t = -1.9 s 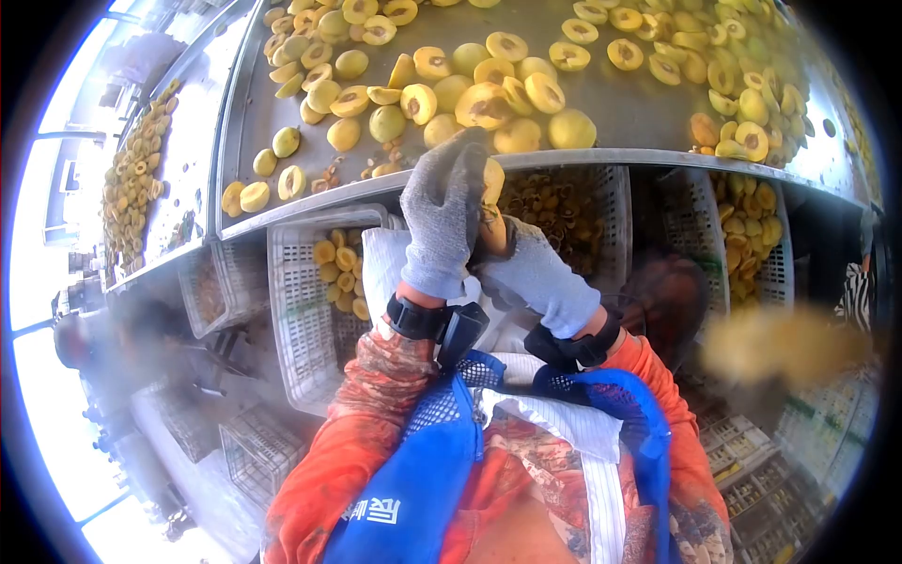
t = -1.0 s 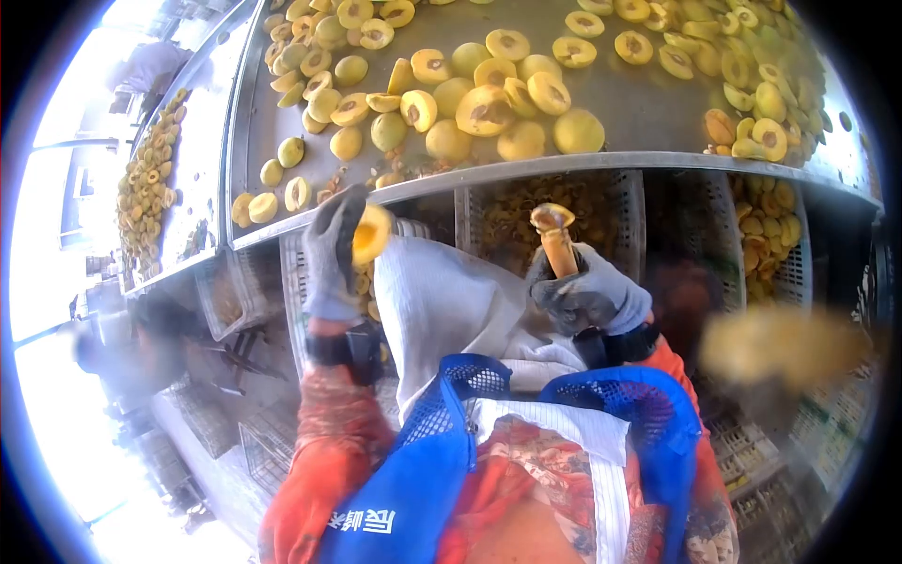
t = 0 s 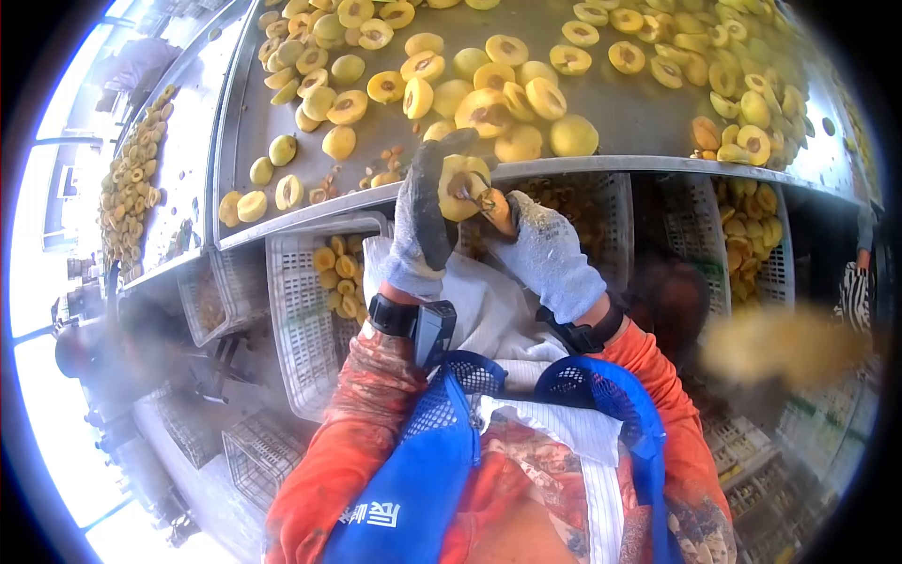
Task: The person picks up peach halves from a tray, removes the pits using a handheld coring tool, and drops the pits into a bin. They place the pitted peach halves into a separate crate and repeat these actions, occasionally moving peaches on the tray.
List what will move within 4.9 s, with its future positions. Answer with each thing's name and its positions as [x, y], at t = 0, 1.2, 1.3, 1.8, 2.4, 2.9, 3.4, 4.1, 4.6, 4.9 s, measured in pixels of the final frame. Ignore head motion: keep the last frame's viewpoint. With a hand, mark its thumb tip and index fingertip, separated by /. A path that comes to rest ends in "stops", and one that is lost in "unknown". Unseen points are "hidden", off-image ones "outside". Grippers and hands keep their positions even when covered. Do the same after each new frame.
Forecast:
wooden-handled coring tool: [493, 206] [508, 228] [516, 225] [510, 231] [514, 256] [526, 279] [557, 245] [499, 203] [510, 243] [530, 252]
greenish peach half: [461, 186] [480, 202] [496, 202] [494, 201] [514, 217] [533, 236] hidden hidden hidden hidden
yellow peach half: [438, 133] [438, 133] [438, 133] [438, 133] [438, 133] [438, 133] [438, 133] [462, 174] [507, 200] [530, 203]
left hand: [445, 157]/[467, 140] [464, 171]/[481, 150] [477, 169]/[499, 154] [469, 175]/[489, 148] [504, 189]/[518, 174] [508, 197]/[528, 190] [412, 149]/[391, 129] [447, 152]/[460, 134] [486, 172]/[488, 154] [498, 172]/[504, 154]
right hand: [483, 236]/[500, 204] [489, 251]/[507, 233] [496, 248]/[514, 232] [489, 257]/[506, 235] [497, 288]/[493, 276] [523, 325]/[516, 324] [556, 267]/[566, 254] [497, 222]/[511, 211] [493, 271]/[494, 262] [526, 306]/[520, 307]

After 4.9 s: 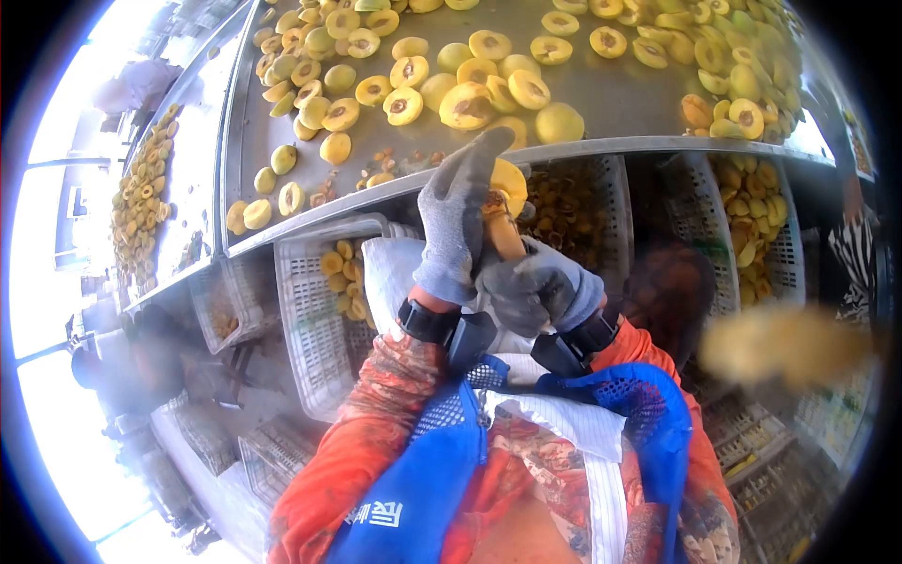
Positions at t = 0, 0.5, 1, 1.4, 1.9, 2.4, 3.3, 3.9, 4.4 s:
wooden-handled coring tool: [503, 233] [553, 224] [493, 214] [477, 208] [493, 257] [566, 244] [558, 207] [510, 196] [523, 226]
yellow peach half: [403, 106] [403, 106] [387, 152] [454, 182] [497, 216] hidden hidden hidden hidden
large orange-yellow peach half: [467, 106] [467, 106] [467, 106] [467, 106] [467, 106] [467, 106] [467, 132] [476, 173] [508, 197]
left hand: [470, 160]/[479, 143] [368, 128]/[349, 116] [355, 134]/[388, 116] [436, 164]/[437, 135] [493, 184]/[500, 171] [331, 190]/[323, 173] [470, 132]/[462, 115] [440, 142]/[461, 120] [498, 174]/[492, 144]
right hand: [502, 286]/[499, 288] [547, 244]/[561, 225] [490, 235]/[504, 212] [467, 232]/[482, 207] [492, 303]/[487, 298] [562, 263]/[572, 248] [546, 225]/[564, 210] [498, 230]/[520, 189] [497, 254]/[511, 227]

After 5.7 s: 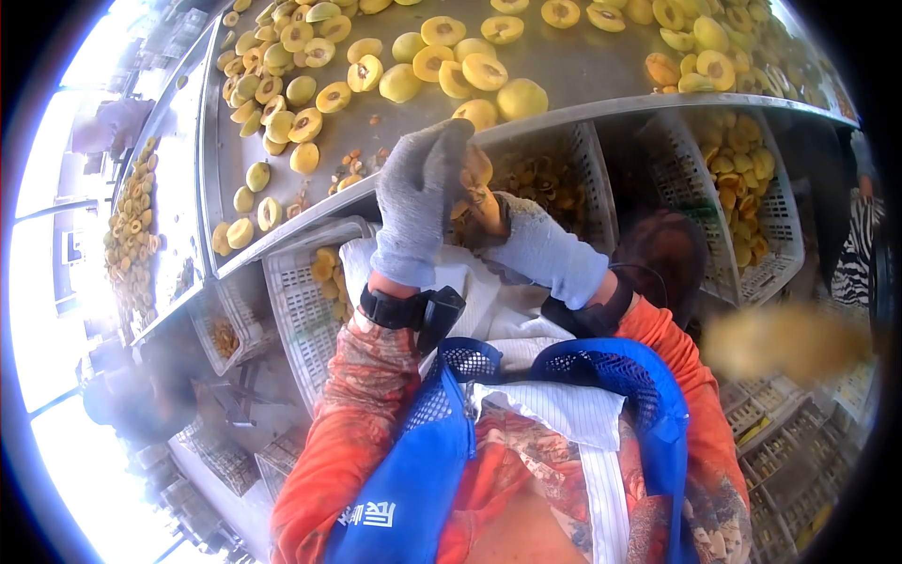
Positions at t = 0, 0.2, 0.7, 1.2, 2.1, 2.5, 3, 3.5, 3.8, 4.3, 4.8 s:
wooden-handled coring tool: [485, 210] [484, 185] [478, 201] [471, 211] [474, 235] [443, 232] [546, 221] [546, 200] [449, 173] [460, 211] [480, 246]
large orange-yellow peach half: [474, 172] [450, 164] [457, 170] [452, 174] [471, 178] [413, 163] hidden hidden hidden hidden hidden
yellow peach half: [400, 82] [400, 82] [400, 82] [400, 82] [400, 82] [400, 82] [400, 82] [374, 87] [397, 149] [437, 180] [483, 201]
left hand: [456, 146]/[452, 123] [413, 132]/[429, 103] [438, 157]/[442, 133] [426, 145]/[431, 114] [485, 174]/[472, 138] [366, 157]/[401, 138] [300, 200]/[278, 179] [383, 83]/[372, 67] [386, 148]/[386, 117] [436, 165]/[413, 132] [461, 167]/[471, 149]
right hand: [470, 243]/[473, 222] [463, 231]/[461, 230] [471, 232]/[472, 207] [461, 234]/[460, 222] [471, 283]/[465, 279] [440, 287]/[436, 271] [544, 235]/[551, 217] [538, 220]/[547, 201] [453, 199]/[465, 176] [452, 249]/[453, 240] [485, 295]/[472, 292]

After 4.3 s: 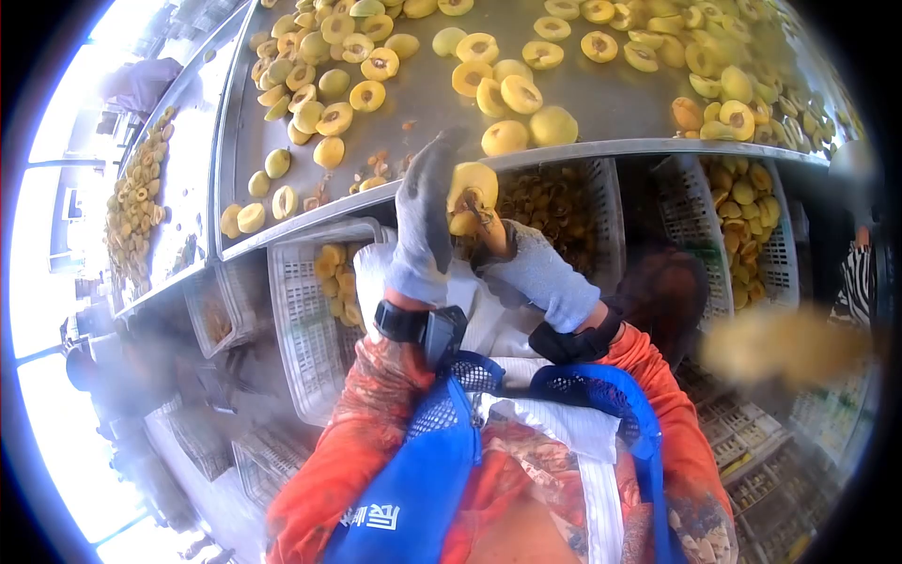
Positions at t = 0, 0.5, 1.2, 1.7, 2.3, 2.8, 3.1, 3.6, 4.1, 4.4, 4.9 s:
wooden-handled coring tool: [489, 228] [510, 265] [558, 233] [503, 195] [496, 237] [511, 254] [504, 256] [549, 234] [522, 211] [504, 212] [511, 245]
yellow peach half: [471, 195] [515, 223] hidden hidden hidden hidden hidden hidden hidden hidden hidden
yellow peach half: [490, 99] [490, 99] [490, 99] [454, 145] [475, 215] [512, 214] [480, 217] hidden hidden hidden hidden
yellow peach half: [505, 138] [505, 138] [505, 138] [505, 138] [505, 138] [505, 138] [505, 138] [509, 134] [454, 144] [476, 182] [511, 197]
left hand: [473, 180]/[455, 144] [500, 187]/[510, 170] [465, 101]/[440, 77] [454, 137]/[445, 111] [479, 201]/[475, 168] [502, 187]/[509, 172] [463, 187]/[478, 170] [512, 129]/[477, 115] [429, 115]/[460, 103] [465, 164]/[469, 136] [494, 170]/[505, 153]
right hand: [478, 264]/[479, 256] [510, 313]/[496, 308] [560, 255]/[569, 237] [504, 223]/[517, 206] [484, 257]/[492, 240] [499, 300]/[491, 296] [508, 303]/[496, 300] [546, 253]/[551, 245] [514, 235]/[525, 218] [487, 239]/[499, 216] [492, 289]/[484, 276]

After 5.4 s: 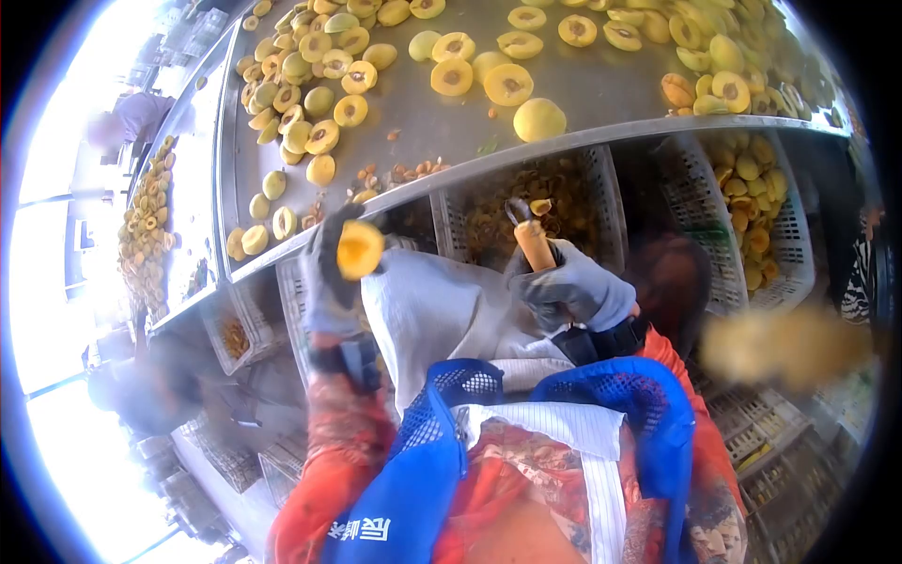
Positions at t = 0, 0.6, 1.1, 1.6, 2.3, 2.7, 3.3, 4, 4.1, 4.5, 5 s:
wooden-handled coring tool: [531, 240] [535, 226] [479, 206] [492, 260] [543, 245] [543, 238] [493, 218] [516, 243] [517, 250] [521, 263] [527, 274]
yellow peach half: [451, 78] [462, 77] [446, 184] [488, 214] hidden hidden hidden hidden hidden hidden hidden
large yellow peach half: [538, 120] [538, 120] [538, 120] [538, 120] [538, 120] [505, 127] [465, 188] [496, 203] [498, 203] [504, 215] [523, 233]
left hand: [364, 227]/[360, 205] [466, 76]/[445, 61] [439, 165]/[440, 135] [473, 180]/[490, 171] [549, 112]/[514, 109] [520, 102]/[508, 97] [428, 168]/[457, 133] [504, 196]/[490, 163] [508, 202]/[490, 164] [506, 208]/[503, 172] [513, 206]/[525, 191]
right hand: [526, 281]/[523, 272] [529, 247]/[536, 237] [475, 230]/[485, 205] [484, 302]/[475, 292] [542, 267]/[552, 259] [542, 261]/[547, 248] [475, 247]/[490, 224] [495, 274]/[495, 257] [494, 283]/[492, 267] [508, 309]/[502, 306] [526, 321]/[515, 315]

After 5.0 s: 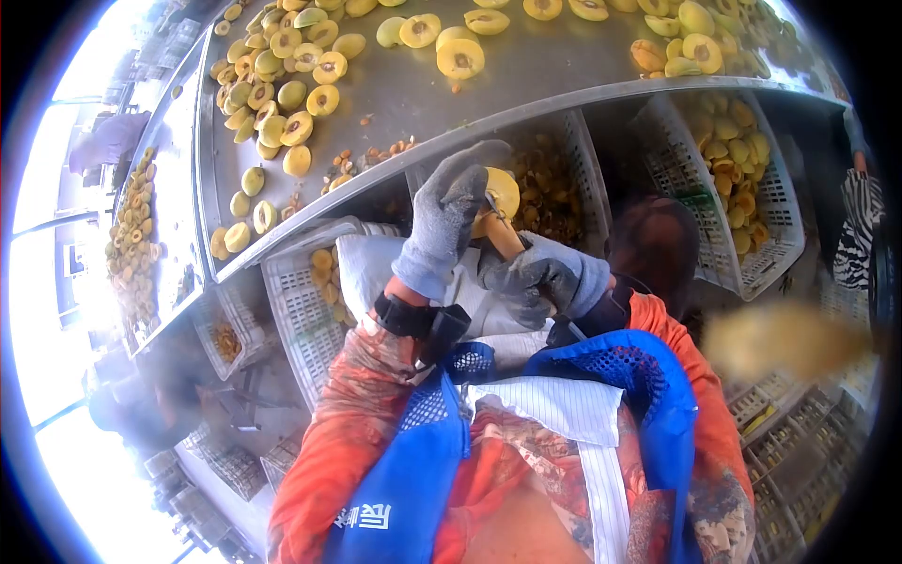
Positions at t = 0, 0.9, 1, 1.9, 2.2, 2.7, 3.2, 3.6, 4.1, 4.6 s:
wooden-handled coring tool: [502, 234] [492, 259] [486, 250] [524, 207] [520, 147] [479, 200] [485, 222] [494, 224] [503, 257] [518, 253]
large yellow peach half: [496, 196] [497, 229] [491, 217] hidden hidden hidden hidden hidden hidden hidden
yellow peach half: [459, 58] [459, 58] [459, 58] [484, 54] [461, 129] [446, 188] [467, 196] [481, 193] [501, 221] [509, 213]
left hand: [482, 168]/[495, 154] [489, 194]/[510, 181] [469, 177]/[498, 165] [483, 71]/[466, 35] [464, 123]/[459, 97] [420, 156]/[442, 142] [447, 163]/[453, 151] [473, 172]/[467, 148] [503, 203]/[513, 180] [494, 204]/[514, 174]
right hand: [504, 282]/[493, 277] [498, 303]/[499, 301] [492, 299]/[490, 295] [528, 222]/[535, 213] [499, 176]/[506, 150] [472, 230]/[484, 205] [476, 253]/[473, 226] [479, 259]/[477, 252] [518, 309]/[516, 304] [520, 303]/[511, 295]

